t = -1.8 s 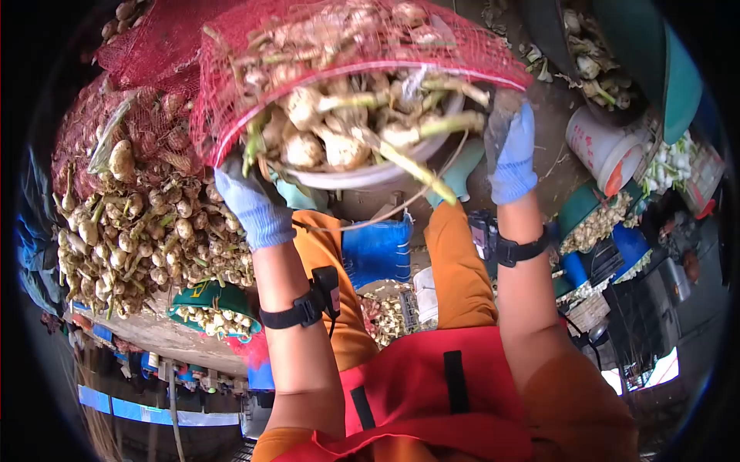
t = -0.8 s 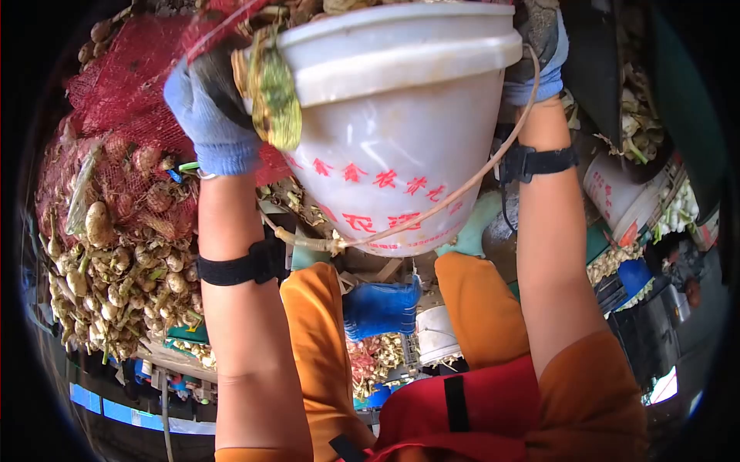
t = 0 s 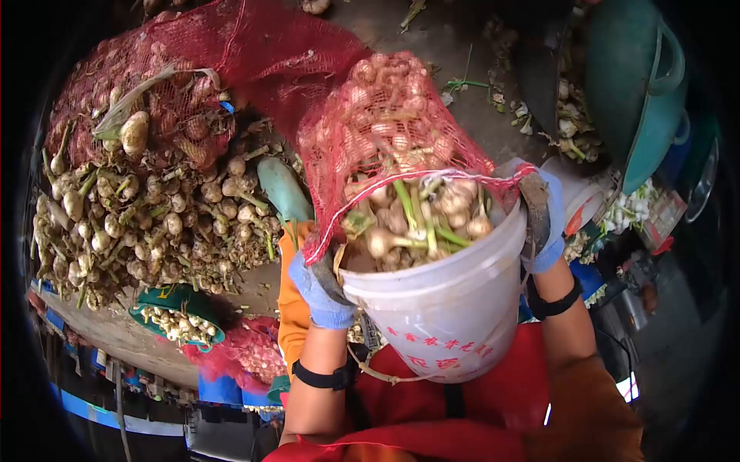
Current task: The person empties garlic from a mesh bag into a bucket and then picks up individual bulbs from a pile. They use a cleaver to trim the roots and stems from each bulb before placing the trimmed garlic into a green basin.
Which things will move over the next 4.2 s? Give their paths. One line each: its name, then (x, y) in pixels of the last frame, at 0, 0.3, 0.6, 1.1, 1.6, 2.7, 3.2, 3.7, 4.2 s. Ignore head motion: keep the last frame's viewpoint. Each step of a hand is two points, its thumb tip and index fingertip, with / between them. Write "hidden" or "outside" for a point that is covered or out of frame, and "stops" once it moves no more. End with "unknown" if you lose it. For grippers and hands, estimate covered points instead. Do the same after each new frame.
white plastic bucket with red lettering: (434, 283) (426, 293) (423, 302) (435, 350) hidden (616, 401) (591, 426) (623, 415) (480, 81)
red mesh bag: (382, 121) (368, 120) (368, 128) (379, 158) hidden (589, 213) (674, 261) (519, 229) (322, 224)
left hand: (335, 242)/(330, 226) (328, 247)/(322, 242) (316, 268)/(319, 266) (311, 356)/(315, 339) unknown
right hand: (509, 173)/(508, 187) (503, 181)/(496, 185) (516, 211)/(501, 212) (556, 288)/(533, 256) unknown

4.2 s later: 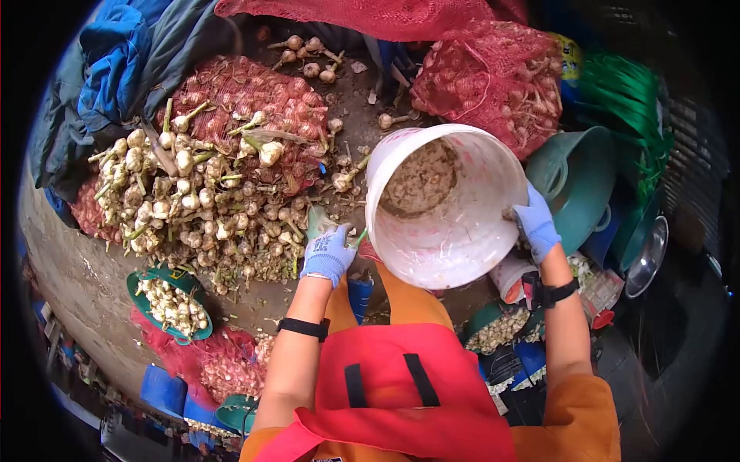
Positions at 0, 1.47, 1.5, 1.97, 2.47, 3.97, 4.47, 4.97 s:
white plastic bucket with red lettering: (445, 206) (377, 140) stops
cleaver with wooden handle: (156, 144) (156, 144) (156, 144) (153, 138) (138, 163) (332, 289) (247, 274) (249, 309)
garlic bulb: (342, 181) (247, 254) (244, 256) (267, 287) (235, 326) hidden (244, 301) (245, 306)
left hand: (354, 243)/(347, 227) (248, 253)/(249, 247) (246, 258)/(246, 249) (259, 293)/(268, 283) (237, 331)/(230, 316) (322, 324)/(332, 319) (248, 302)/(239, 302) (254, 310)/(240, 305)
right hand: (508, 213)/(507, 179) (372, 208)/(381, 184) (358, 217)/(365, 192) (168, 169)/(168, 149) (168, 189)/(168, 180) (343, 298)/(339, 289) (258, 284)/(250, 279) (255, 305)/(250, 302)

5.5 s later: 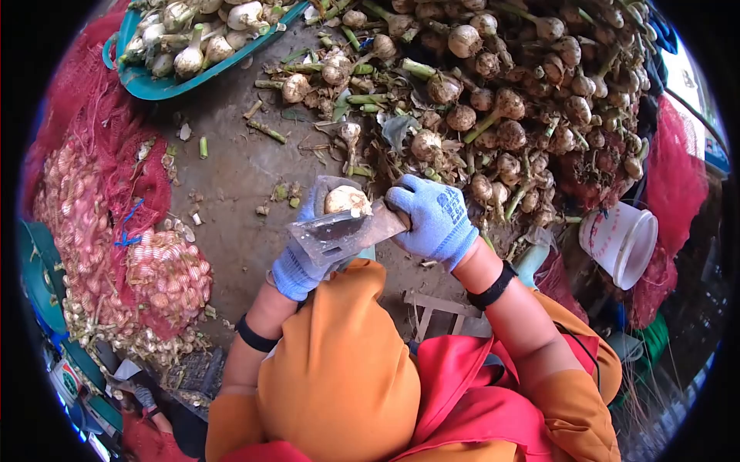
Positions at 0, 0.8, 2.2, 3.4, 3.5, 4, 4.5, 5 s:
cleaver with wooden handle: (345, 233) (401, 165) (365, 187) (375, 213) (377, 215) (367, 231) (413, 171) (407, 180)
garlic bulb: (296, 88) (296, 88) (354, 243) hidden hidden hidden hidden hidden
garlic bulb: (349, 133) (349, 133) (349, 133) (371, 192) (373, 193) (365, 200) (354, 169) hidden
garlic bulb: (335, 72) (335, 72) (335, 72) (335, 72) (335, 72) (335, 72) (335, 72) (350, 114)
left hand: (368, 235)/(356, 193) (286, 104)/(279, 63) (367, 219)/(366, 203) (387, 221)/(374, 181) (388, 224)/(375, 180) (384, 233)/(372, 193) (372, 187)/(356, 155) (336, 96)/(332, 57)
right hand: (394, 222)/(392, 201) (413, 208)/(415, 194) (397, 205)/(399, 191) (418, 221)/(420, 203) (418, 224)/(421, 206) (411, 231)/(409, 207) (413, 219)/(413, 210) (416, 221)/(418, 212)

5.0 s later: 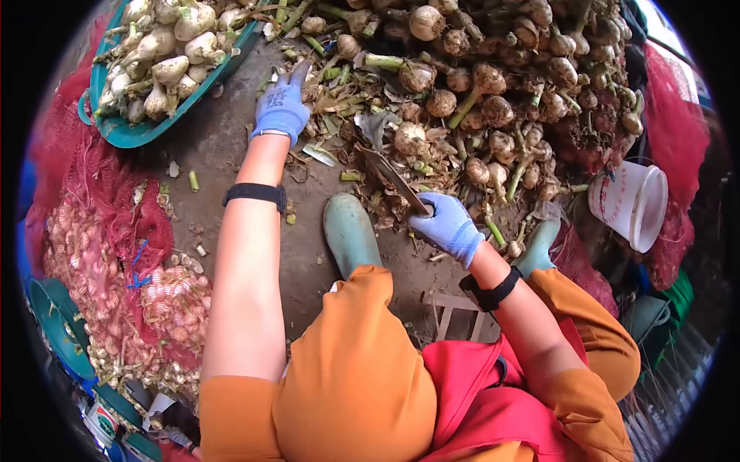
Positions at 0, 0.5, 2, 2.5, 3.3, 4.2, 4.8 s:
cleaver with wooden handle: (393, 179) (371, 214) (390, 184) (377, 204) (417, 136) (370, 211) (411, 141)
garlic bulb: (327, 127) (357, 188) hidden hidden hidden hidden hidden
garlic bulb: (410, 139) (410, 139) (369, 177) (364, 196) hidden hidden hidden
garlic bulb: (478, 172) (478, 172) (478, 172) (478, 172) hidden (357, 185) (339, 185)
left hand: (309, 106)/(297, 68) (372, 221)/(354, 167) (379, 200)/(368, 162) (389, 237)/(375, 193) (219, 114)/(258, 81) (389, 221)/(364, 177) (322, 165)/(319, 142)
right hand: (410, 220)/(413, 209) (418, 222)/(418, 200) (420, 211)/(422, 195) (424, 196)/(426, 182) (434, 164)/(436, 149) (416, 203)/(418, 184) (446, 177)/(446, 167)

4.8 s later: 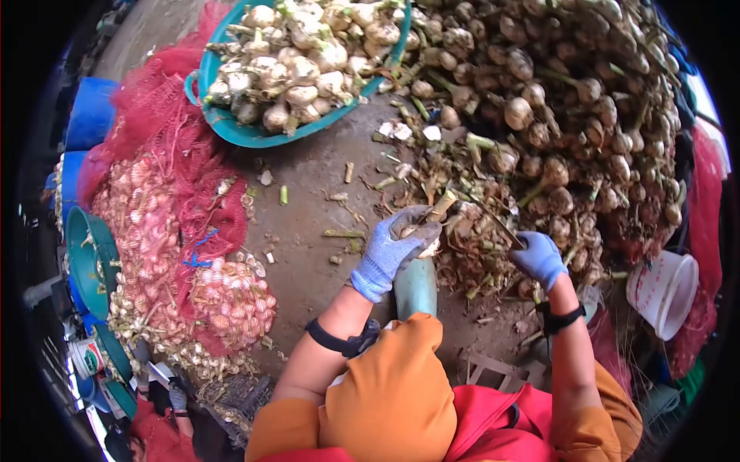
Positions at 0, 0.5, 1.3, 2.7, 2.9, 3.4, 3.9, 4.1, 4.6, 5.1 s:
cleaver with wooden handle: (488, 215) (481, 209) (465, 146) (532, 213) (527, 211) (475, 210) (457, 208) (515, 163) (519, 171) (501, 171)
garlic bulb: (503, 158) (503, 158) (503, 158) (503, 158) (500, 162) (477, 187) (461, 188) (475, 216) (442, 109) hidden
garlic bulb: hidden hidden hidden (464, 114) (464, 114) (464, 114) (464, 114) (464, 114) (464, 114) (476, 150)
left hand: (425, 221)/(424, 201) (284, 71)/(257, 74) (314, 121)/(259, 97) (497, 151)/(496, 121) (486, 165)/(488, 146) (492, 210)/(473, 164) (467, 218)/(462, 185) (485, 255)/(489, 192) (424, 95)/(452, 96) (464, 165)/(460, 137)
right hand: (511, 251)/(511, 242) (498, 238)/(503, 230) (476, 175)/(479, 169) (534, 241)/(535, 236) (532, 243)/(532, 241) (511, 225)/(516, 208) (497, 211)/(500, 195) (508, 201)/(506, 207) (521, 206)/(522, 203) (511, 207)/(514, 201)

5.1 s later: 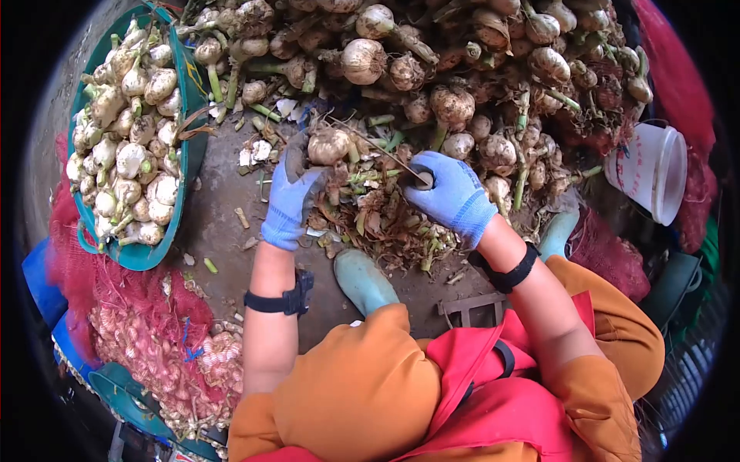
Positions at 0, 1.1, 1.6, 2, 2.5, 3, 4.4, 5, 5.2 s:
cleaver with wooden handle: (376, 148) (342, 184) (375, 150) (369, 197) (346, 242) (384, 115) (353, 95) (385, 123) (404, 121)
garlic bulb: (328, 146) (339, 208) hidden hidden hidden hidden hidden hidden hidden
garlic bulb: (452, 105) (452, 105) (436, 107) (358, 163) (349, 198) (366, 202) hidden hidden hidden
garlic bulb: hidden hidden hidden (409, 113) (409, 113) hidden (346, 128) (357, 199) (360, 193)
left hand: (327, 167)/(310, 130) (354, 208)/(334, 171) (318, 169)/(350, 153) (368, 197)/(351, 160) (373, 229)/(332, 178) (367, 229)/(351, 171) (350, 147)/(324, 109) (344, 180)/(339, 162) (371, 203)/(355, 164)
right hand: (407, 189)/(411, 174) (399, 193)/(399, 176) (413, 180)/(417, 160) (398, 228)/(405, 216) (409, 219)/(401, 192) (393, 184)/(395, 176) (378, 154)/(385, 134) (365, 190)/(373, 184) (377, 182)/(374, 186)

